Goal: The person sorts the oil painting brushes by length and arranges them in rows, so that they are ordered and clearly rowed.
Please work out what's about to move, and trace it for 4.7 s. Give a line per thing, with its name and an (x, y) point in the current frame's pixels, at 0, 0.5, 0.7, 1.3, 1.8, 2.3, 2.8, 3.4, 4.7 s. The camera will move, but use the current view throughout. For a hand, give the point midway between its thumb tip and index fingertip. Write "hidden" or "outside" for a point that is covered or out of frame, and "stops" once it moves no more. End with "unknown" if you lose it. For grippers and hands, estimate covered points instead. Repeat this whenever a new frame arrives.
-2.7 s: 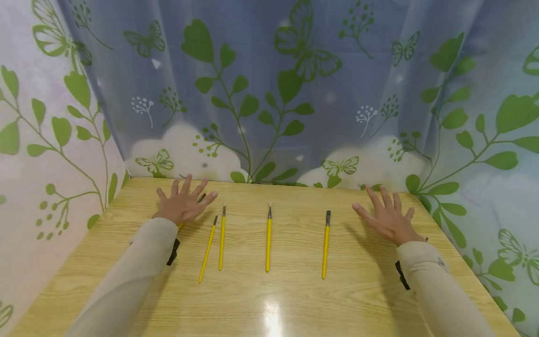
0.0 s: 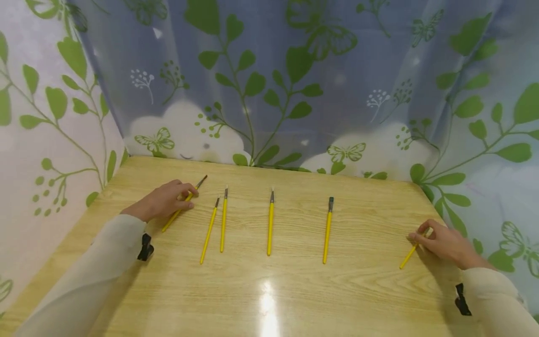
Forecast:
thin yellow paintbrush with fine tip: (416, 246) (415, 246) (415, 245) (418, 248) (419, 247) (418, 245) (409, 240) (381, 231) (337, 225)
right hand: (407, 230) (407, 232) (409, 232) (410, 231) (407, 230) (404, 229) (397, 225) (376, 214) (334, 207)

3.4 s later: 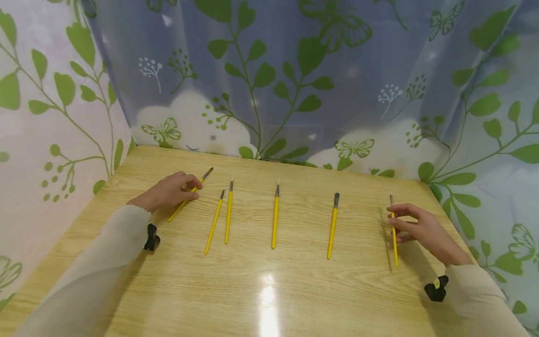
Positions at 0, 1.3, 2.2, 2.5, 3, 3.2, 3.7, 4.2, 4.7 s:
thin yellow paintbrush with fine tip: (393, 229) (349, 220) (327, 217) (321, 216) (313, 218) (309, 219) (305, 221) stops
right hand: (382, 212) (340, 203) (319, 201) (314, 202) (306, 203) (303, 205) (297, 209) stops

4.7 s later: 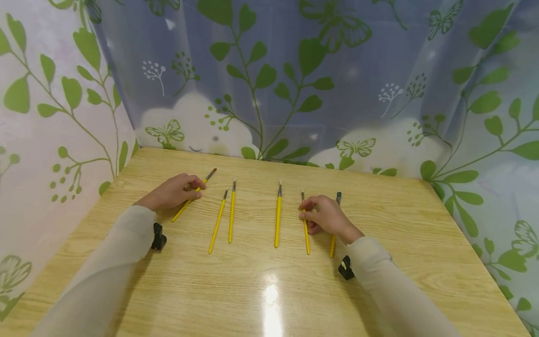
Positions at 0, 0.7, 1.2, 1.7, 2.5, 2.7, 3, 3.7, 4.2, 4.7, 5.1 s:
yellow paintbrush with wide dark tip: (335, 226) (335, 226) (335, 226) (335, 224) (332, 223) (337, 225) (336, 226) (336, 224) (342, 221) (341, 219) (335, 214)
right hand: (298, 210) (311, 204) (322, 204) (327, 212) (326, 215) (327, 214) (325, 215) (328, 217) (333, 212) (332, 209) (327, 206)

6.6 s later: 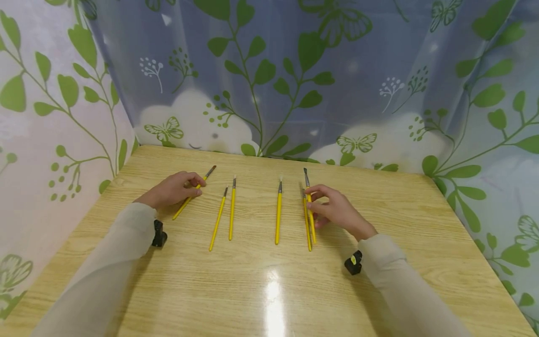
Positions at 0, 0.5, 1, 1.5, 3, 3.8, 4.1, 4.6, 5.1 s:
yellow paintbrush with wide dark tip: (310, 205) (298, 203) (286, 203) (276, 203) (264, 208) stops
right hand: (304, 197) (292, 194) (281, 195) (271, 195) (262, 202) (275, 198) (276, 201) (276, 202) (271, 201)

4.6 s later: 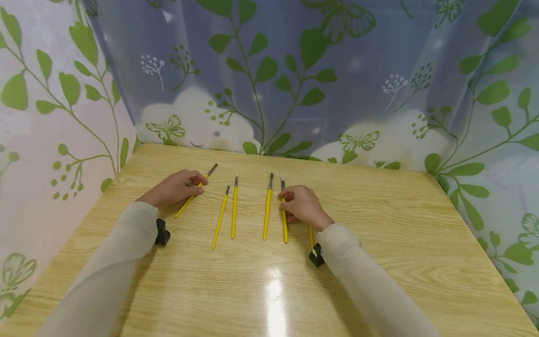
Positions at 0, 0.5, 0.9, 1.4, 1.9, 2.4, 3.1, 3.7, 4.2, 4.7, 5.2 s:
yellow paintbrush with brown bristles: (196, 191) (196, 191) (196, 191) (196, 191) (196, 191) (196, 191) (194, 191) (195, 191) (201, 193) (214, 194) (232, 196)
left hand: (210, 187) (210, 186) (210, 186) (210, 187) (210, 187) (210, 187) (208, 186) (207, 185) (212, 186) (224, 186) (240, 189)
right hand: (278, 201) (273, 199) (272, 198) (273, 197) (285, 195) (299, 198) (302, 203) stops

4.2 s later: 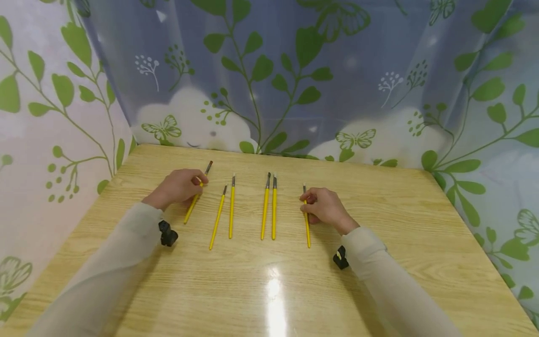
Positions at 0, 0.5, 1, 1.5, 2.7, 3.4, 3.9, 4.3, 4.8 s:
yellow paintbrush with brown bristles: (198, 193) (211, 194) (229, 196) (236, 201) (243, 205) stops
left hand: (209, 186) (221, 186) (237, 189) (244, 193) (251, 198) (248, 195) (241, 195) stops

